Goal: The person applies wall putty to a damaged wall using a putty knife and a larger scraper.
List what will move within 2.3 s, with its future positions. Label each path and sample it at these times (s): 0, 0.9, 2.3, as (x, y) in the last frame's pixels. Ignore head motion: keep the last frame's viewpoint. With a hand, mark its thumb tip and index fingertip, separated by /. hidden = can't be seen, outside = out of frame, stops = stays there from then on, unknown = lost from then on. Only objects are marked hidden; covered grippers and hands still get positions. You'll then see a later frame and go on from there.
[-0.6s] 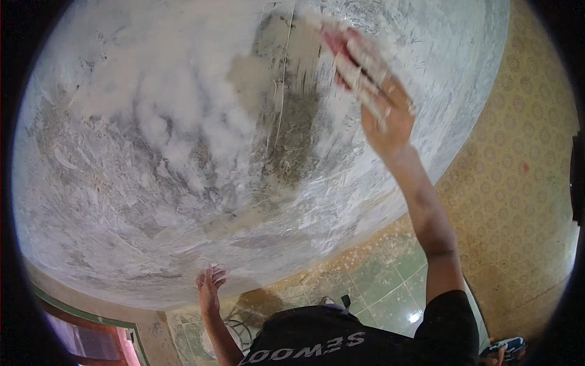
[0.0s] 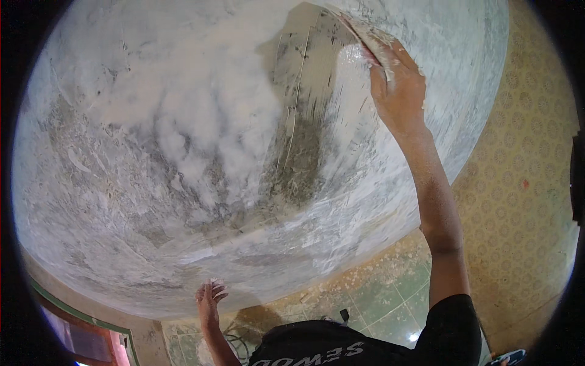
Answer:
red plastic putty scraper: (360, 40) (318, 79) (312, 128)
right hand: (367, 59)/(371, 36) (329, 102)/(311, 81) (315, 152)/(302, 136)

